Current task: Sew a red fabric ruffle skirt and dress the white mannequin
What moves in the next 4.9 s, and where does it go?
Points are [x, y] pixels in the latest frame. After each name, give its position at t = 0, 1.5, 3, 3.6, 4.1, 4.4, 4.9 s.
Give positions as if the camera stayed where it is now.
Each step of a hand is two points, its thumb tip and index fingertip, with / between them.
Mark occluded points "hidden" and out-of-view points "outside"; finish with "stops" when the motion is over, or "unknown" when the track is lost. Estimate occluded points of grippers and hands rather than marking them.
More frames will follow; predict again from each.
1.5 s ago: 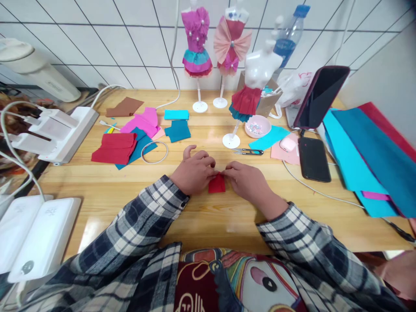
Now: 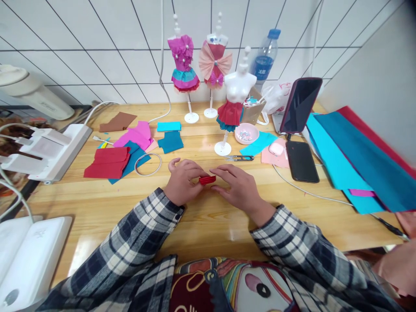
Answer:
left hand: [205, 179]/[209, 179] [205, 181]/[206, 181] [206, 182]/[214, 181] [215, 184]/[214, 186] [211, 186]/[210, 187] [209, 186]/[209, 187] [210, 185]/[206, 181]
right hand: [214, 185]/[211, 172] [215, 185]/[216, 176] [218, 182]/[217, 180] [221, 184]/[224, 186] stops

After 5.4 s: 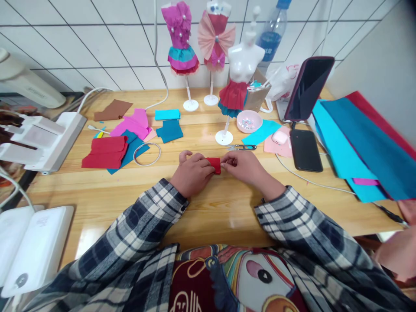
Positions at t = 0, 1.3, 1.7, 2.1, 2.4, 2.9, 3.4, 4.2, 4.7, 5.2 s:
small red fabric square: [214, 166] [221, 182] [214, 181] [214, 181] [214, 183] [215, 184] [215, 177] [215, 166] stops
left hand: [212, 172]/[215, 175] [212, 169]/[210, 167] [215, 172]/[216, 172] [212, 172]/[214, 173] [207, 176]/[214, 179] [214, 175]/[216, 168] [211, 172]/[211, 174] [214, 171]/[215, 174] [214, 171]/[209, 172] [214, 170]/[212, 171]
right hand: [222, 167]/[221, 168] [225, 174]/[224, 175] [222, 171]/[218, 174] [223, 172]/[219, 174] [226, 177]/[223, 179] [221, 175]/[219, 176] [220, 173]/[218, 171] [221, 172]/[218, 168] [222, 172]/[222, 174] [219, 171]/[221, 166]

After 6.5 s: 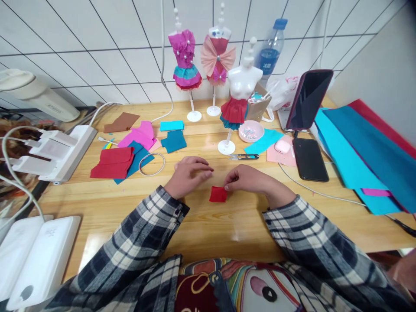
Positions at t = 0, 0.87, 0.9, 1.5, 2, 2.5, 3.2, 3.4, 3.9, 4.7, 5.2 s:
small red fabric square: [218, 194] [218, 186] [218, 186] [213, 183] [215, 184] [216, 189] stops
left hand: [212, 171]/[213, 172] [216, 179]/[219, 177] [216, 179]/[218, 178] [210, 178]/[214, 178] [212, 179]/[214, 179] [217, 181]/[218, 182] [218, 184]/[218, 185] [217, 183]/[218, 184] [216, 183]/[217, 182] [213, 186]/[216, 188] [211, 187]/[217, 183]
right hand: [227, 190]/[225, 192] [224, 181]/[222, 182] [224, 181]/[221, 182] [251, 169]/[248, 168] [240, 180]/[239, 181] [224, 181]/[222, 183] [222, 182]/[220, 179] [223, 180]/[222, 179] [222, 183]/[218, 177] [228, 190]/[221, 189] [219, 184]/[219, 185]

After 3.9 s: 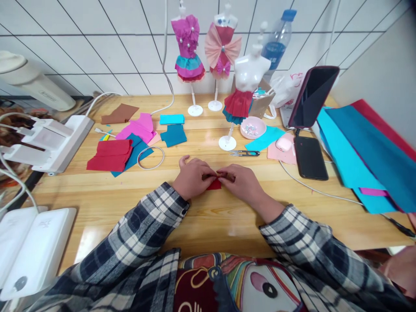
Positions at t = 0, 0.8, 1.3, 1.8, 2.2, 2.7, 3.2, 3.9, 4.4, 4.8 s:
small red fabric square: [215, 183] [214, 186] [213, 185] [212, 175] [214, 173] [215, 173] [216, 176] stops
right hand: [221, 179]/[217, 172] [227, 185]/[220, 185] [218, 180]/[219, 180] [219, 176]/[217, 171] [221, 175]/[219, 174] [220, 176]/[218, 173] [227, 180]/[222, 178] [221, 180]/[220, 179] stops

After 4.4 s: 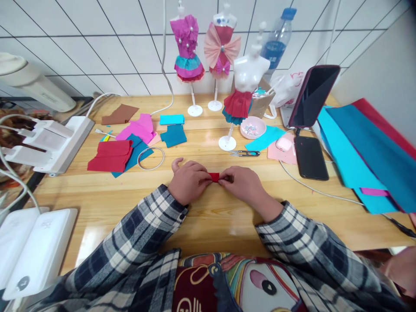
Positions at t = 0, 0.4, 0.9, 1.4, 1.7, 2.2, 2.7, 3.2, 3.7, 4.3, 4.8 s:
right hand: [222, 181]/[219, 181] [221, 180]/[220, 182] [220, 181]/[222, 181] [225, 176]/[224, 177] [219, 180]/[219, 180] [219, 178]/[216, 174] [220, 179]/[218, 180] [222, 178]/[219, 179] [228, 181]/[222, 183] [222, 180]/[220, 181] [220, 178]/[217, 170]

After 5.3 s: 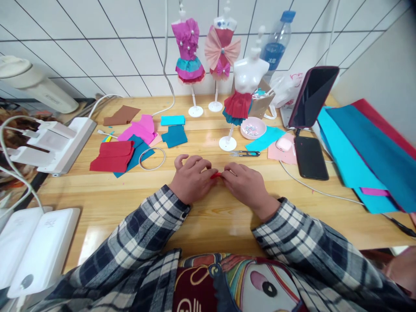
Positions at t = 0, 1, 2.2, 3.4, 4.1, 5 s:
small red fabric square: [216, 175] [218, 179] [219, 182] [219, 181] [219, 184] [213, 178]
left hand: [215, 177]/[216, 173] [216, 179]/[211, 178] [218, 179]/[216, 180] [217, 179]/[217, 182] [216, 183]/[217, 183] [209, 178]/[212, 179]
right hand: [225, 176]/[224, 178] [222, 179]/[224, 181] [223, 179]/[219, 181] [224, 181]/[221, 181] [223, 182]/[221, 183] [246, 168]/[244, 167]

